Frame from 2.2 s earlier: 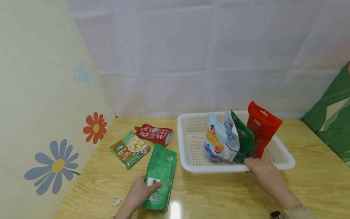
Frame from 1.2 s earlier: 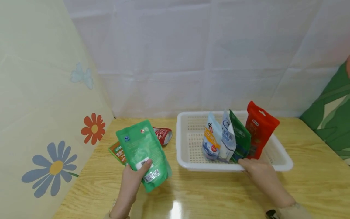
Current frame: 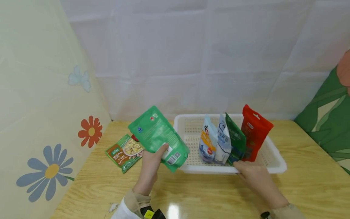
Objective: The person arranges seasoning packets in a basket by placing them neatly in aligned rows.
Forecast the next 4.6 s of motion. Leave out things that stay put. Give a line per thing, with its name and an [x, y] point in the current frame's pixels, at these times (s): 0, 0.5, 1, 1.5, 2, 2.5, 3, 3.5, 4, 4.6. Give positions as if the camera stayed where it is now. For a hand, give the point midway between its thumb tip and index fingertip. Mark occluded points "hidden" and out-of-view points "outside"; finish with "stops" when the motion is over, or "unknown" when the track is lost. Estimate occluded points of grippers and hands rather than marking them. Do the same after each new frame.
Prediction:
light green stand-up pouch: [159, 137] [163, 134] [173, 132] [180, 130] [181, 129] [182, 129] [184, 129] [185, 129] stops
left hand: [173, 142] [177, 140] [183, 140] [189, 138] [189, 137] [190, 137] [192, 137] stops

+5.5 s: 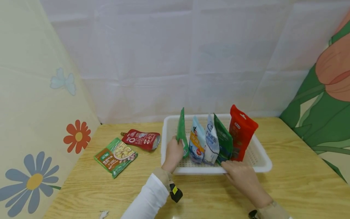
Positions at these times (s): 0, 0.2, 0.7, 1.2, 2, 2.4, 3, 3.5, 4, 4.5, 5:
light green stand-up pouch: [182, 133] [183, 134] [183, 134] [186, 135] [187, 134] [186, 134] [186, 134] [187, 134] [187, 135] [187, 135] [184, 142]
left hand: [188, 139] [188, 140] [188, 140] [191, 144] [190, 144] [191, 146] [191, 146] [191, 145] [193, 148] [194, 142] [188, 134]

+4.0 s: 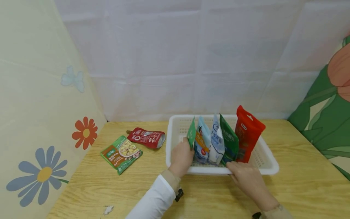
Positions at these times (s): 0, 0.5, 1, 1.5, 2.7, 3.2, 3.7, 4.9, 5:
light green stand-up pouch: [191, 134] [191, 135] [188, 142] stops
left hand: [197, 148] [199, 142] [193, 133] [167, 133] [159, 143] stops

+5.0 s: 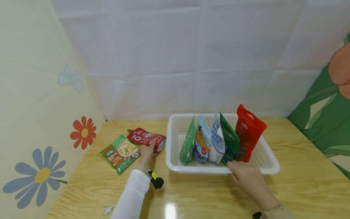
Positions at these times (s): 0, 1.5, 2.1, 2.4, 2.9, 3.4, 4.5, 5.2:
red spouted ketchup pouch: [147, 139] [142, 135] [137, 131] [137, 127] [143, 124] [163, 122] [182, 126] [194, 125]
left hand: [160, 141] [157, 140] [155, 136] [154, 131] [160, 128] [176, 129] [189, 134] [195, 135]

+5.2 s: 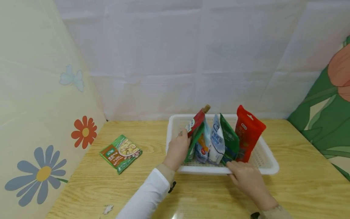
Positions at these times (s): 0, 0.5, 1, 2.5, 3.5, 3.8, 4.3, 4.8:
light green stand-up pouch: [195, 141] [195, 141] [195, 141] [195, 141] [195, 141] [195, 141] [195, 141] [197, 131]
red spouted ketchup pouch: [194, 125] [196, 128] [193, 130] [189, 133] [183, 132] [183, 132] [185, 131] [183, 135]
left hand: [195, 135] [196, 139] [194, 137] [195, 138] [191, 135] [192, 135] [195, 134] [203, 138]

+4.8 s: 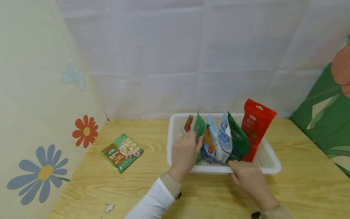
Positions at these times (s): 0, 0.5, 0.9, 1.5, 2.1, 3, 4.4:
light green stand-up pouch: [200, 131] [199, 130] [198, 132] [199, 132] [198, 133] [197, 140] [197, 140]
left hand: [205, 137] [206, 146] [207, 149] [207, 149] [206, 152] [161, 146] [128, 161]

